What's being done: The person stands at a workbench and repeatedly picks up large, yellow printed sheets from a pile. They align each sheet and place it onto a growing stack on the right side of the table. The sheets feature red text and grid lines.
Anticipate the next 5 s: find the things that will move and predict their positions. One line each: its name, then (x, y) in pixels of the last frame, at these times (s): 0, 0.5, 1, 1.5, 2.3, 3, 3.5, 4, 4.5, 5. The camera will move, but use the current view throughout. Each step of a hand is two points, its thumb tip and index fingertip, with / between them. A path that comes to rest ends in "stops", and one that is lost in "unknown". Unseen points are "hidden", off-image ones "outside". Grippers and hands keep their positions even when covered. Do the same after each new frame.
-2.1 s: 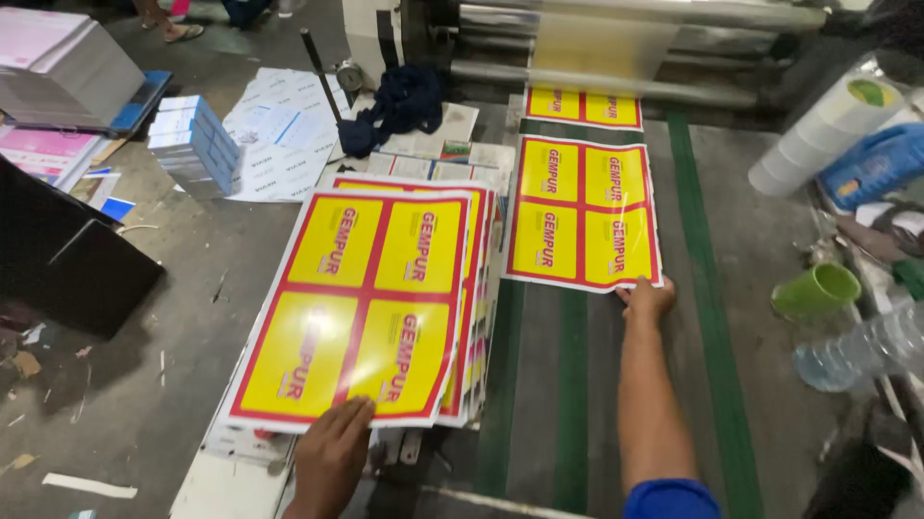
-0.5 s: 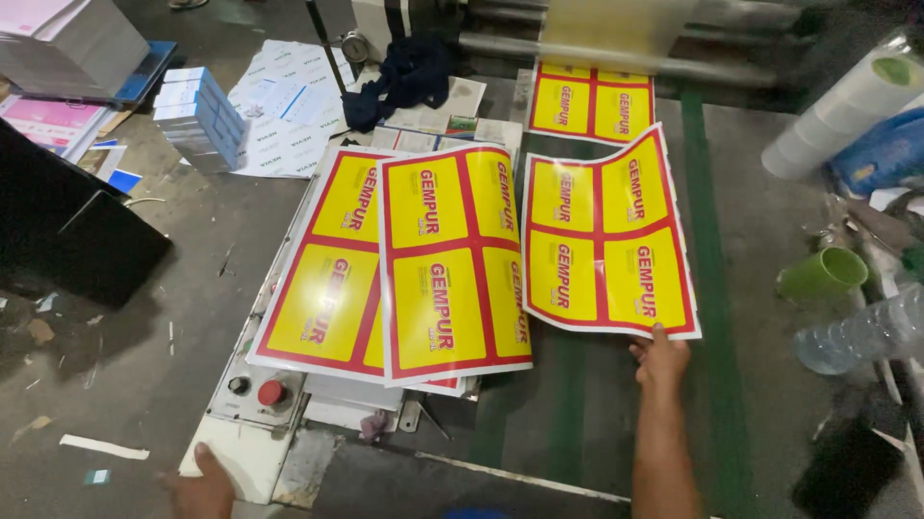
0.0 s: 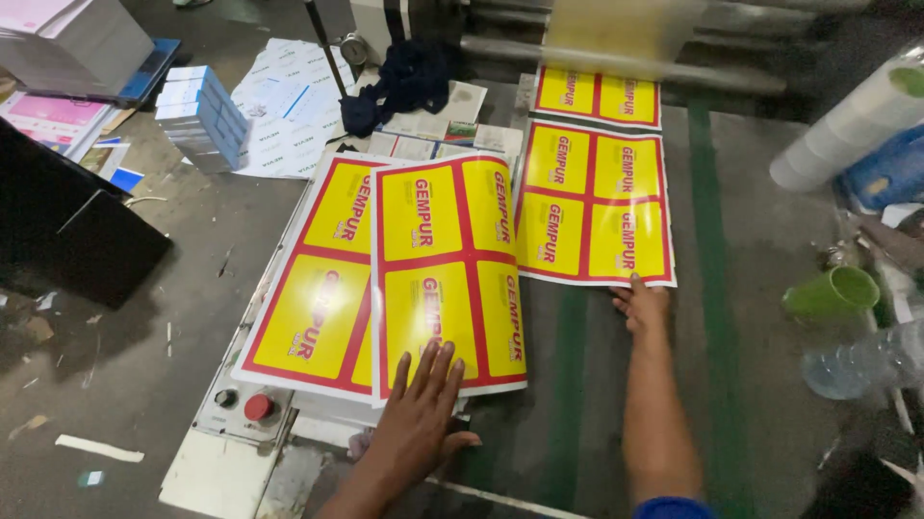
yellow GEMPUR sheet: (595, 202) (604, 134) (604, 134) (604, 134) (604, 134) (604, 134) hidden hidden hidden hidden
yellow GEMPUR sheet: (448, 267) (445, 270) (475, 267) (605, 299) (595, 194) (585, 117) stops
yellow GEMPUR sheet: (313, 274) (313, 274) (313, 274) (313, 274) (388, 260) (374, 274) (576, 301) (583, 238) (542, 162) (542, 162)
yellow GEMPUR sheet: hidden hidden hidden hidden hidden (382, 263) (382, 263) (382, 263) (374, 261) (416, 299)
left hand: (480, 432)/(454, 360) (476, 413)/(453, 357) (477, 395)/(458, 360) (419, 411)/(401, 362) (398, 416)/(407, 389) (507, 405)/(504, 367) (398, 370)/(391, 373) (418, 418)/(409, 362) (386, 380)/(390, 364) (484, 399)/(472, 396)
right hand: (635, 274)/(636, 270) (582, 304)/(572, 299) (559, 343)/(560, 327) (695, 401)/(717, 397) (658, 258)/(669, 256) (523, 373)/(509, 361) (647, 392)/(651, 384) (636, 317)/(641, 309) (634, 324)/(632, 317) (511, 393)/(492, 383)

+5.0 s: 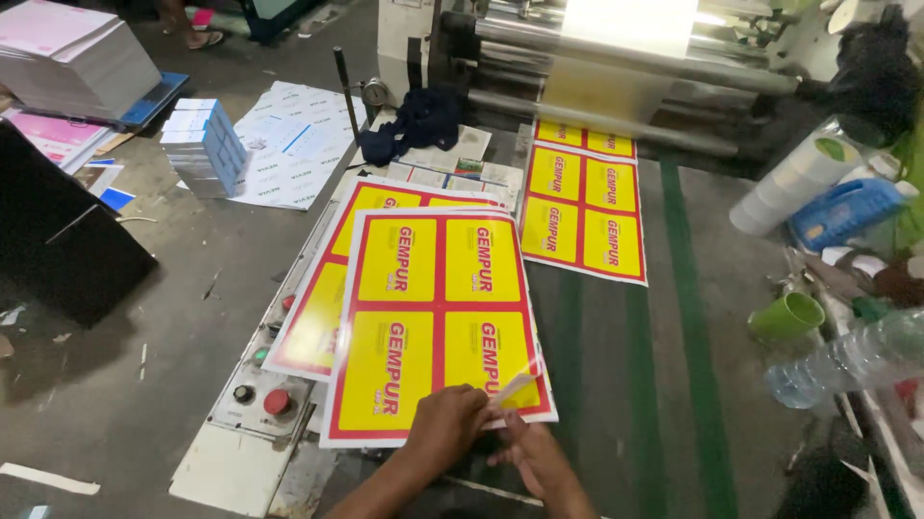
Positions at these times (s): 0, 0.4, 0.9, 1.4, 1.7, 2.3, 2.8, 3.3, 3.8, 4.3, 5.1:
yellow GEMPUR sheet: hidden (512, 339) (603, 331) (602, 247) (623, 202) (623, 202) (623, 202) (623, 202) (623, 202) (623, 202) hidden
yellow GEMPUR sheet: (433, 317) (399, 293) (289, 189) (418, 277) (448, 282) (531, 321) (592, 340) (602, 310) (623, 243) stops
yellow GEMPUR sheet: hidden hidden (396, 268) (396, 268) (396, 268) (396, 268) (396, 268) (475, 296) (493, 307) (468, 305) (620, 364)
black smartphone: (823, 490) (823, 490) (823, 490) (823, 490) (823, 490) (823, 490) (823, 490) (823, 490) (840, 470) (815, 489) (830, 495)
left hand: (491, 414)/(479, 411) (322, 302)/(320, 309) (161, 264)/(151, 266) (419, 377)/(416, 368) (463, 398)/(459, 391) (505, 501)/(480, 491) (414, 413)/(414, 378) (398, 415)/(404, 399) (385, 409)/(391, 396) (394, 400)/(397, 387) (431, 430)/(425, 393)
right hand: (512, 410)/(493, 402) (580, 409)/(578, 407) (644, 424)/(643, 420) (616, 322)/(616, 318) (573, 368)/(572, 361) (609, 436)/(605, 428) (652, 454)/(648, 447) (642, 418)/(637, 415) (766, 484)/(832, 508) (776, 487)/(881, 509) (598, 478)/(591, 469)

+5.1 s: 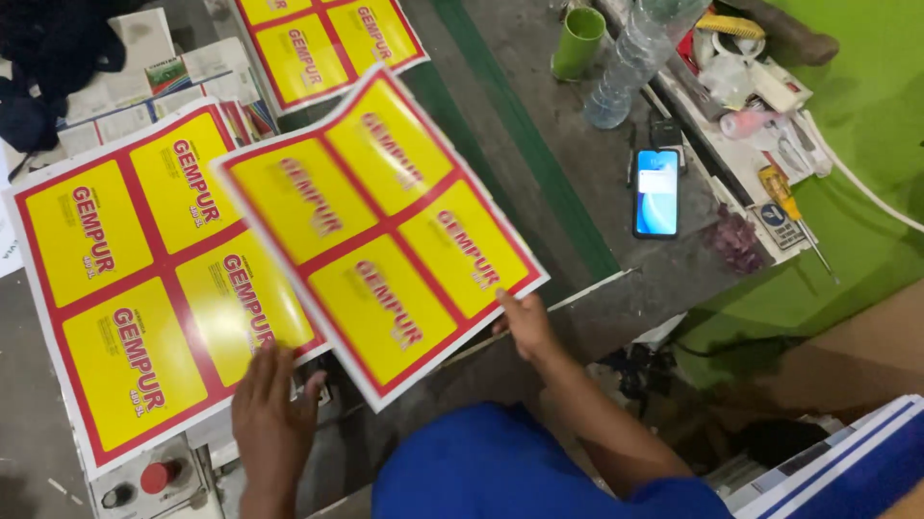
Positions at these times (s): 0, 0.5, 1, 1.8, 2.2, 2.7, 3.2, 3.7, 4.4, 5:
yellow GEMPUR sheet: (381, 231) (385, 196) (351, 105) outside outside outside outside outside outside hidden
yellow GEMPUR sheet: (159, 274) (158, 268) (125, 271) (85, 264) (331, 210) (369, 167) (335, 100) outside stops
yellow GEMPUR sheet: hidden hidden hidden hidden (139, 281) (154, 270) (138, 270) (241, 257) (430, 195) (408, 149)
yellow GEMPUR sheet: hidden hidden hidden hidden hidden hidden hidden (49, 321) (49, 321) (131, 278)
left hand: (317, 374)/(286, 350) (299, 379)/(286, 361) (284, 373)/(277, 359) (332, 326)/(316, 306) (335, 342)/(305, 323) (288, 378)/(277, 353) (270, 368)/(254, 354) (388, 331)/(377, 309) (322, 371)/(278, 339) (276, 376)/(267, 354)
right hand: (500, 291)/(492, 287) (493, 250)/(489, 243) (459, 156)/(456, 151) (383, 285)/(363, 279) (490, 237)/(486, 233) (499, 210)/(496, 204) (462, 153)/(458, 155) (423, 289)/(414, 287) (545, 253)/(543, 248) (501, 197)/(498, 193)

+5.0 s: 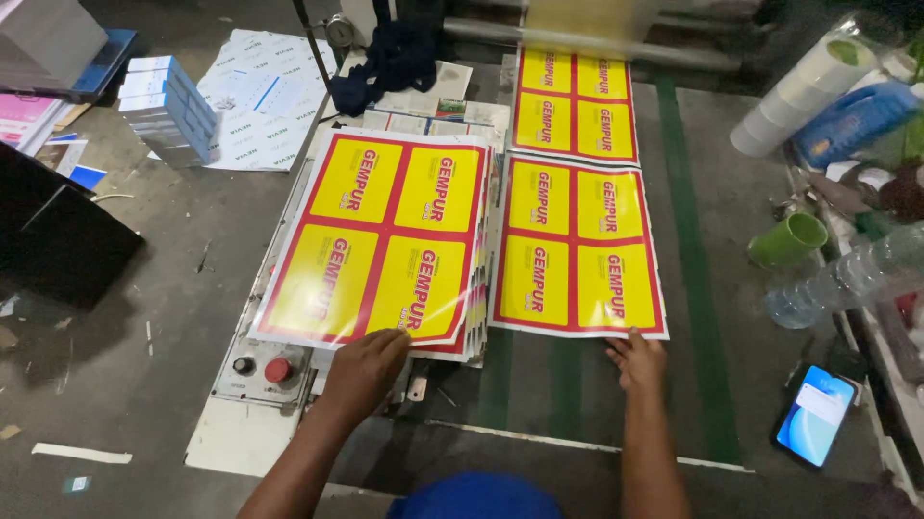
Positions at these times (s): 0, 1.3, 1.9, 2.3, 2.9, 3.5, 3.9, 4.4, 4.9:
yellow GEMPUR sheet: (576, 245) (574, 97) (574, 97) (574, 97) (574, 97) (574, 97) hidden hidden hidden
yellow GEMPUR sheet: (381, 235) (587, 307) (573, 273) (577, 228) stops
yellow GEMPUR sheet: hidden (380, 230) (380, 232) (416, 255) (520, 311) (584, 353) (580, 308) (569, 122) (569, 122)
yellow GEMPUR sheet: hidden hidden hidden (383, 233) (383, 233) (383, 233) (393, 239) (447, 300) (534, 323)
left hand: (401, 359)/(406, 338) (402, 356)/(404, 334) (398, 343)/(399, 326) (458, 375)/(457, 361) (446, 357)/(442, 340) (407, 351)/(415, 335) (407, 333)/(407, 325) (511, 430)/(507, 410) (425, 357)/(418, 325)
right hand: (631, 324)/(628, 319) (655, 417)/(648, 415) (624, 360)/(617, 358) (566, 388)/(561, 376) (600, 419)/(594, 409) (640, 456)/(638, 448) (625, 393)/(618, 390) (535, 413)/(526, 400) (623, 437)/(618, 426)

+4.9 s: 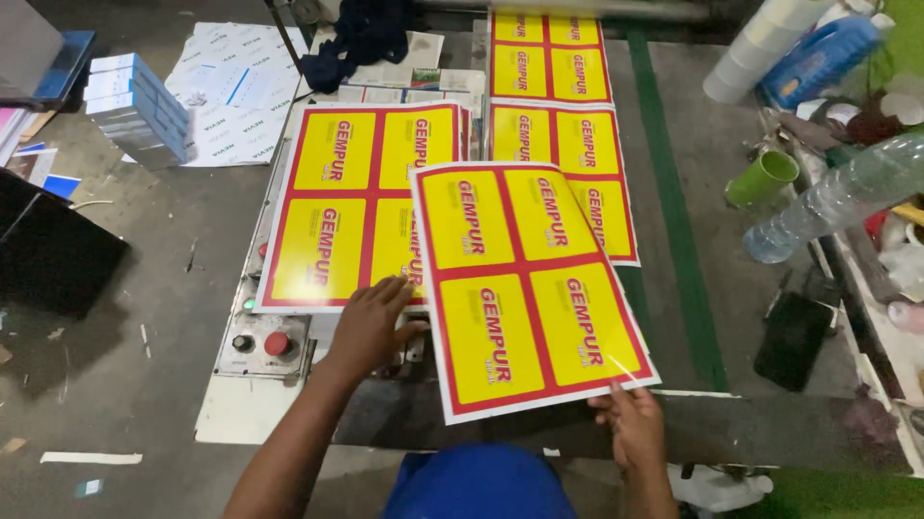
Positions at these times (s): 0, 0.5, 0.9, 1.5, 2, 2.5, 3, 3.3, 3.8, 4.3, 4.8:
yellow GEMPUR sheet: (524, 278) (581, 310) (567, 290) (559, 254) (552, 210) (538, 149) stops
yellow GEMPUR sheet: (364, 200) (364, 200) (364, 200) (369, 211) (357, 205) (392, 230) (500, 291) (578, 287) (563, 258) (546, 61) (546, 61)
yellow GEMPUR sheet: hidden hidden hidden hidden hidden (358, 203) (358, 203) (358, 203) (369, 200) (366, 213) (459, 251)
left hand: (419, 320)/(410, 289) (393, 308)/(395, 299) (395, 313)/(392, 297) (382, 286)/(376, 286) (383, 312)/(376, 306) (453, 349)/(455, 321) (433, 329)/(436, 311) (390, 319)/(400, 300) (393, 301)/(389, 294) (416, 321)/(413, 310) (487, 351)/(485, 334)
right hand: (617, 385)/(612, 375) (656, 424)/(652, 416) (637, 393)/(635, 387) (602, 361)/(616, 341) (565, 286)/(581, 267) (504, 345)/(489, 332) (598, 373)/(593, 364) (648, 388)/(646, 381) (616, 342)/(613, 338) (586, 327)/(581, 319) (559, 344)/(552, 336)

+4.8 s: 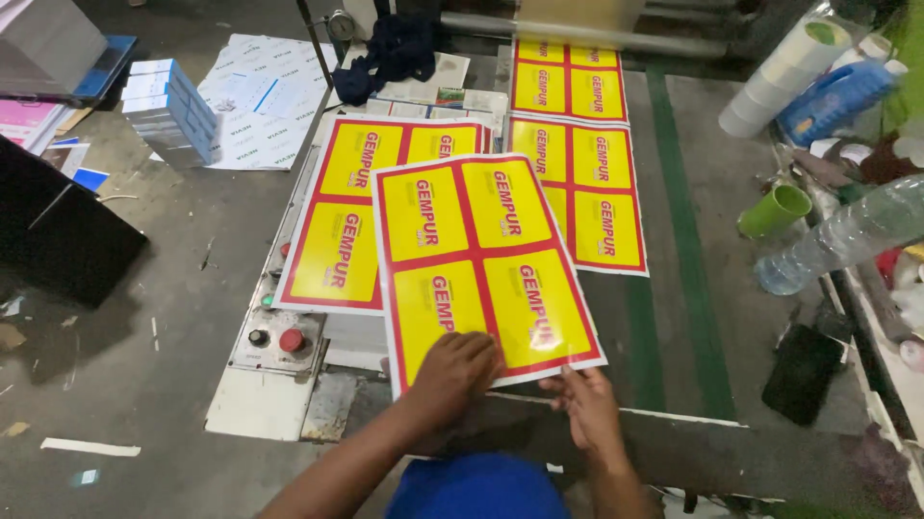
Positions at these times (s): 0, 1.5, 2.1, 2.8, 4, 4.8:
yellow GEMPUR sheet: (481, 264) (570, 70) stops
yellow GEMPUR sheet: (344, 209) (393, 216) (474, 270) (592, 328) (565, 143) (565, 143)
yellow GEMPUR sheet: hidden hidden (336, 212) (336, 212) (394, 208) (461, 245)
yellow GEMPUR sheet: hidden hidden hidden hidden (440, 288) (345, 243)
left hand: (496, 366)/(495, 349) (409, 306)/(407, 299) (482, 363)/(480, 348) (410, 325)/(404, 310) (393, 287)/(388, 286) (493, 368)/(498, 343)
right hand: (565, 365)/(559, 357) (618, 381)/(614, 372) (557, 368)/(549, 363) (652, 439)/(648, 435) (624, 339)/(619, 335) (522, 356)/(512, 346)

